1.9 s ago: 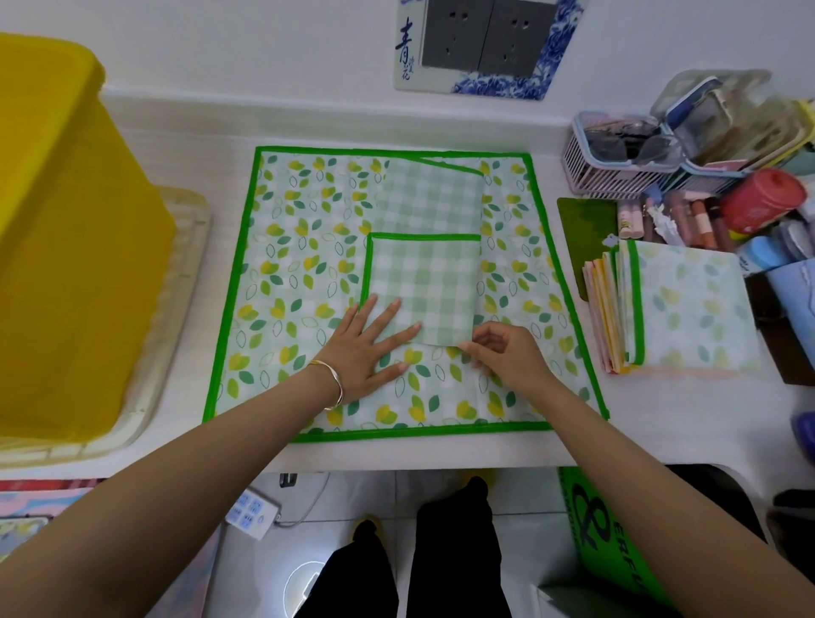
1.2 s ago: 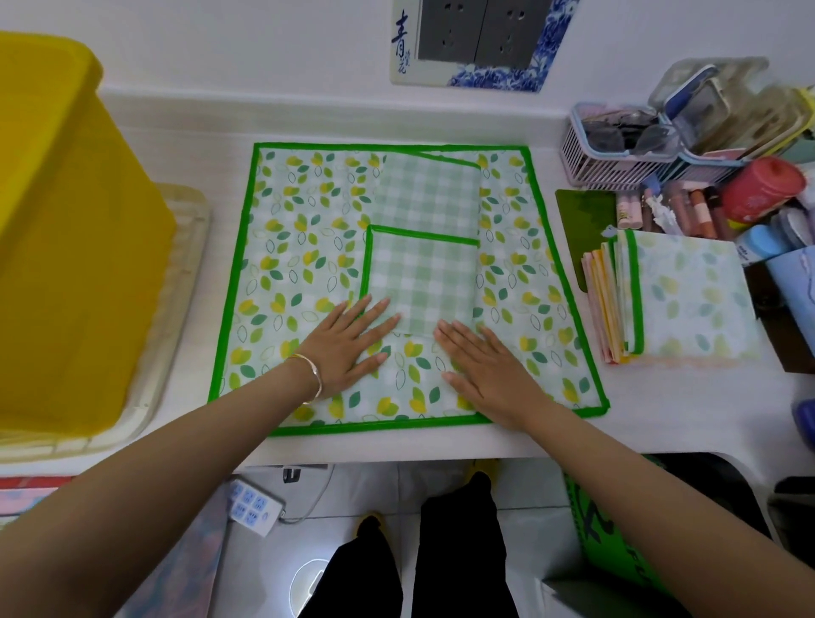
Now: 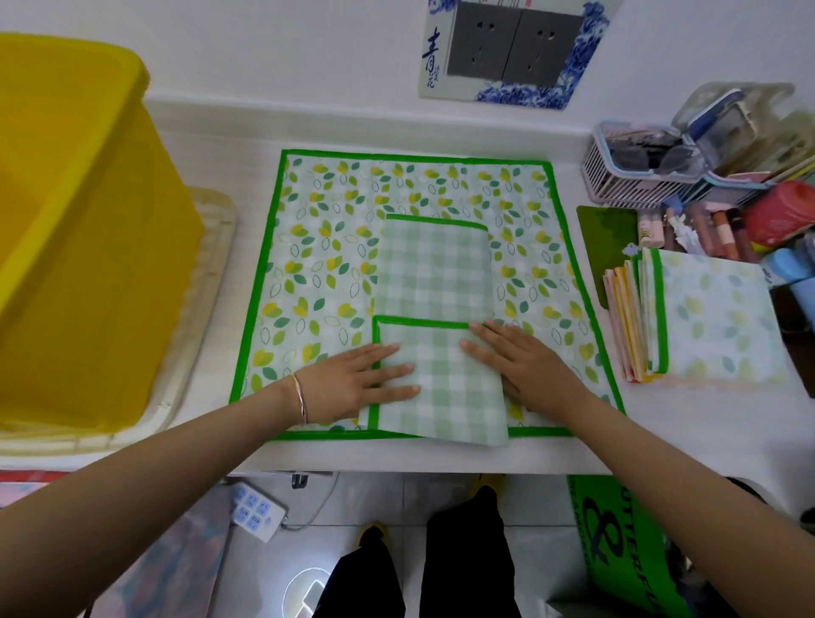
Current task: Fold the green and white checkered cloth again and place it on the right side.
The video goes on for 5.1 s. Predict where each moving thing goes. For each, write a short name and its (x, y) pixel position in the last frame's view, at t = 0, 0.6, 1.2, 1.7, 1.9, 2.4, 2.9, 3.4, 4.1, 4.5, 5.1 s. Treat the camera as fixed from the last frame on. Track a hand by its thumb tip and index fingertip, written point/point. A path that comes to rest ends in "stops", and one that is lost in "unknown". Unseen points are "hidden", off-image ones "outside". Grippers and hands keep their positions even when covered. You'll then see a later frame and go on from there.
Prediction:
green and white checkered cloth: (437, 325) (437, 303) (439, 270) (441, 268) (441, 273) (440, 273) (439, 270) (438, 272) (439, 278) (522, 266) (732, 305)
left hand: (348, 397)/(416, 380) (365, 333)/(384, 314) (385, 300)/(374, 307) (386, 284)/(376, 298) (386, 289)/(373, 308) (393, 294)/(371, 286) (417, 342)/(409, 306) (404, 350)/(411, 309) (391, 270)/(375, 274) (466, 252)/(463, 263) (680, 285)/(669, 286)
right hand: (490, 367)/(466, 336) (495, 347)/(480, 325) (478, 295)/(489, 306) (488, 286)/(492, 300) (486, 292)/(490, 306) (486, 290)/(501, 278) (428, 349)/(426, 309) (477, 354)/(473, 310) (473, 284)/(482, 287) (559, 267)/(561, 259) (788, 302)/(776, 298)

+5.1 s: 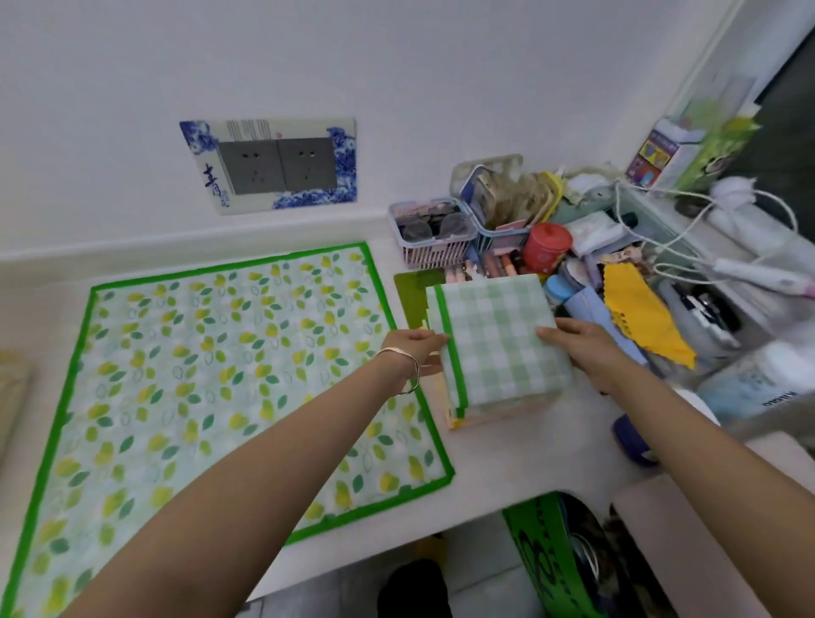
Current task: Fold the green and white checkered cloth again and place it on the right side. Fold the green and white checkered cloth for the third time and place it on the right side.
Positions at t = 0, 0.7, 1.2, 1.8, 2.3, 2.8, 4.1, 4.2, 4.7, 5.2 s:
lemon and leaf print cloth: (236, 395) (236, 395) (236, 395) (236, 395) (237, 396) (220, 397) (250, 376) stops
left hand: (448, 338)/(444, 340) (424, 344)/(420, 349) (270, 466)/(267, 427) (196, 585)/(210, 492) (186, 532)/(208, 505) (154, 479)/(123, 505) (248, 413)/(248, 379) (246, 412)/(243, 379) (247, 412)/(243, 378) (223, 409)/(219, 375)
right hand: (535, 329)/(535, 325) (525, 327)/(540, 308) (318, 419)/(323, 377) (244, 565)/(243, 504) (268, 514)/(260, 499) (269, 454)/(293, 462) (256, 381)/(260, 363) (259, 390)/(265, 370) (344, 375)/(352, 343) (282, 386)/(289, 355)

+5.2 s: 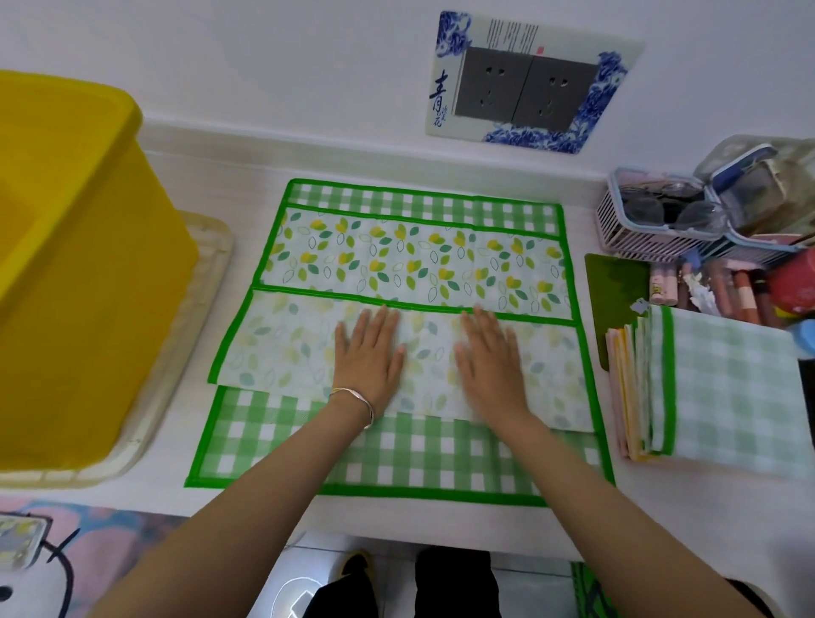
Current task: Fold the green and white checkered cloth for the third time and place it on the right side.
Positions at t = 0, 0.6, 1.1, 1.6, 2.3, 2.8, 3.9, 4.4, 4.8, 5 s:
lemon and leaf print cloth: (413, 315) (413, 314) (419, 315) (408, 319) (412, 315) (407, 341) (422, 317) (411, 318) stops
left hand: (401, 347)/(394, 307) (348, 347)/(348, 312) (291, 341)/(288, 305) (347, 430)/(367, 371) (345, 399)/(364, 366) (338, 424)/(364, 392) (362, 278)/(352, 270) (415, 309)/(407, 275) (407, 312)/(404, 279) (407, 312)/(403, 279)
right hand: (461, 343)/(465, 310) (406, 347)/(411, 313) (404, 347)/(410, 314) (446, 432)/(442, 391) (512, 451)/(473, 405) (476, 445)/(449, 414) (466, 283)/(469, 289) (459, 273)/(460, 274) (427, 288)/(426, 266) (425, 302)/(426, 279)

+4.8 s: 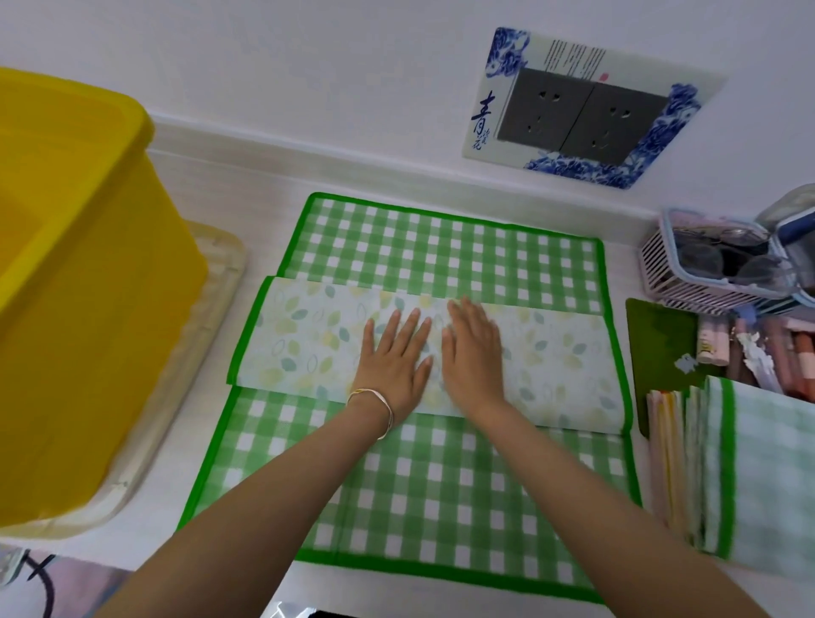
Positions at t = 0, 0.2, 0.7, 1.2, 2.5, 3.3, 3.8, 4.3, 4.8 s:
lemon and leaf print cloth: (430, 353) (432, 354) (428, 353) (430, 356) (430, 355) (440, 379) (447, 406) (443, 407) (453, 363)
left hand: (429, 356)/(426, 315) (429, 356)/(426, 314) (430, 357)/(426, 315) (427, 356)/(426, 315) (391, 307)/(380, 270) (383, 372)/(362, 392) (387, 456)/(402, 405) (362, 499)/(394, 438) (365, 481)/(359, 449)
right hand: (451, 328)/(451, 302) (449, 344)/(451, 315) (556, 358)/(566, 325) (448, 343)/(450, 312) (414, 418)/(410, 390) (512, 376)/(507, 365) (516, 514)/(485, 480) (501, 520)/(470, 497) (514, 472)/(503, 488)

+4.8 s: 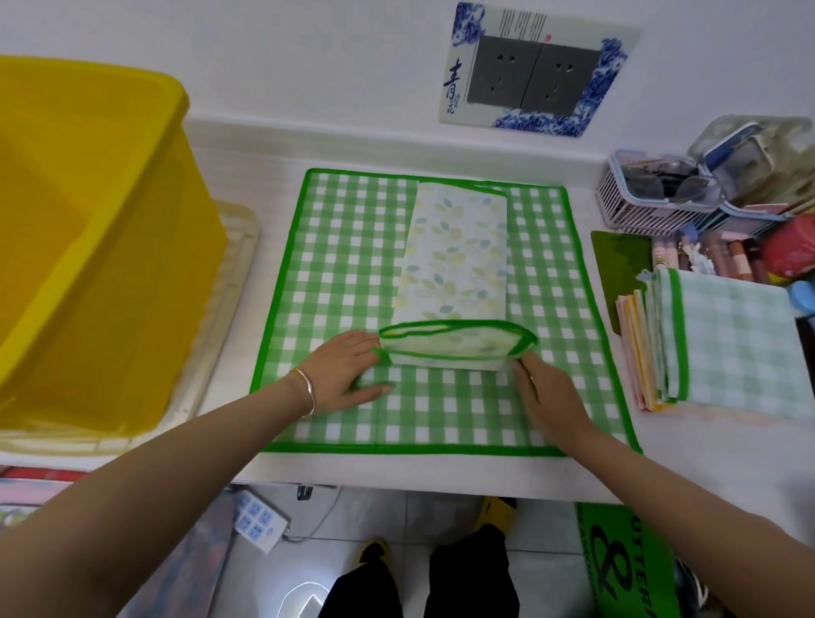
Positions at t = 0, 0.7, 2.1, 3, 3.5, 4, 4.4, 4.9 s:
lemon and leaf print cloth: (453, 280) (449, 263) (447, 261) (449, 262) (447, 283) (452, 344) (451, 345) (454, 334)
left hand: (392, 384)/(382, 367) (401, 318)/(390, 320) (438, 367)/(448, 329) (402, 343)/(415, 325) (399, 374)/(428, 348) (371, 396)/(434, 376) (399, 402)/(427, 353) (385, 346)/(404, 327)
right hand: (513, 362)/(506, 376) (488, 329)/(495, 335) (446, 362)/(449, 324) (488, 367)/(485, 332) (504, 369)/(482, 339) (498, 391)/(480, 356) (490, 392)/(473, 357) (498, 365)/(485, 347)

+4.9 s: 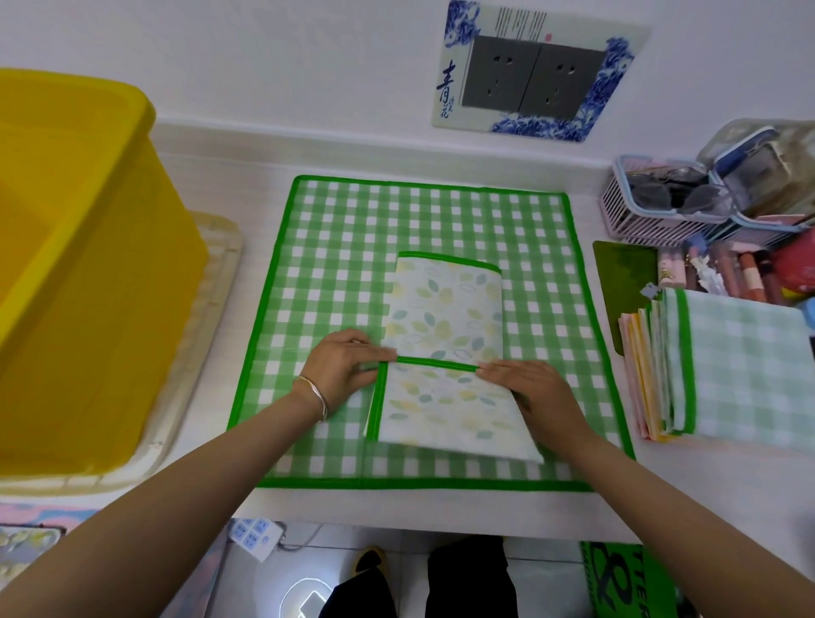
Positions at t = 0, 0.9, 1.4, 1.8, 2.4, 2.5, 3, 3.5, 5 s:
lemon and leaf print cloth: (446, 357) (450, 308) (449, 308) (451, 308) (448, 308) (448, 308) (451, 310) (451, 310) (737, 373)
left hand: (374, 369)/(394, 349) (405, 339)/(387, 344) (422, 335)/(430, 308) (421, 337)/(429, 305) (469, 395)/(451, 375) (467, 394)/(447, 370) (407, 362)/(400, 337) (400, 316)/(384, 314) (682, 349)/(668, 344)
right hand: (492, 391)/(479, 370) (485, 343)/(506, 337) (472, 348)/(498, 311) (438, 386)/(436, 341) (491, 374)/(482, 333) (493, 374)/(483, 332) (481, 368)/(487, 326) (493, 314)/(497, 319) (783, 373)/(791, 363)

